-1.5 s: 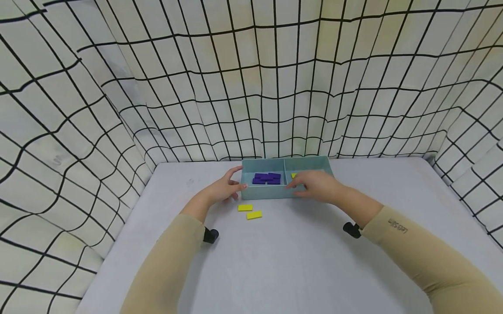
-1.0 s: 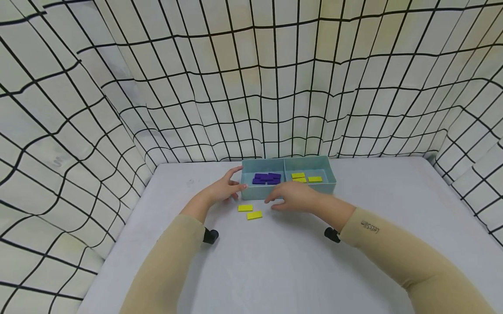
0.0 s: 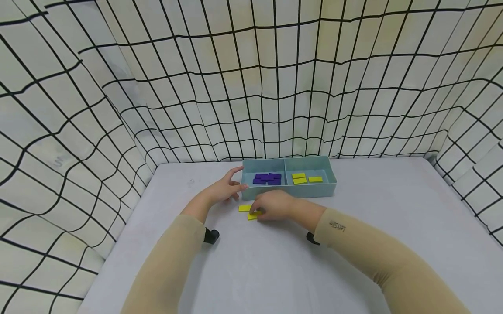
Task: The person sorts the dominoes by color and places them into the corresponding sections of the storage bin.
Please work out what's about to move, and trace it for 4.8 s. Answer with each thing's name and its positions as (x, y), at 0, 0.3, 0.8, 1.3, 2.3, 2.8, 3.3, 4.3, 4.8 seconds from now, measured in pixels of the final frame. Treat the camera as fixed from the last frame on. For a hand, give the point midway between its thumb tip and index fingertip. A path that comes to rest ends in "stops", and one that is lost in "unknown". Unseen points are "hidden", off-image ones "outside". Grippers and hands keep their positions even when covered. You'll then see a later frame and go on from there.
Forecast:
yellow domino: (255, 215) (255, 215) (256, 214) (264, 206) (312, 174) (314, 169) (315, 172) stops
right hand: (244, 217) (244, 217) (245, 214) (253, 208) (301, 176) (305, 171) (304, 174) (302, 174) (299, 173)

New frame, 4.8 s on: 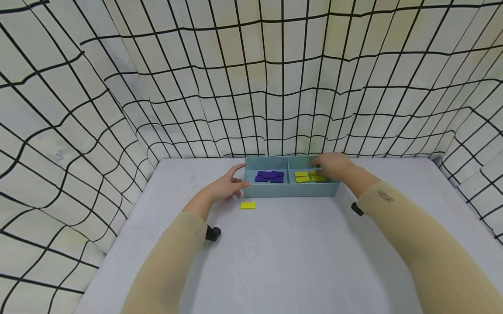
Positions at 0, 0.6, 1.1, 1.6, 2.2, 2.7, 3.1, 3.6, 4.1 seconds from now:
right hand: (303, 171) (301, 172) (298, 182) (293, 191) (275, 204) (255, 209) (244, 207) (238, 208) (238, 208)

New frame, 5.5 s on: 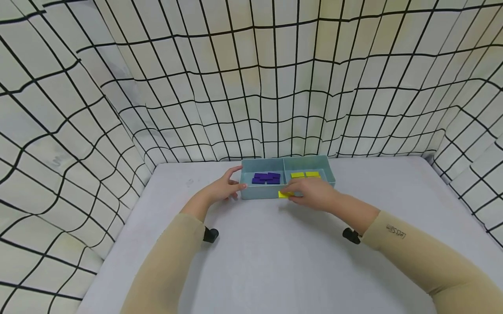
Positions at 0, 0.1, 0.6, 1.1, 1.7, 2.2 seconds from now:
yellow domino: (285, 194) (290, 192) (304, 183) (308, 176) stops
right hand: (275, 197) (280, 195) (294, 185) (296, 178) stops

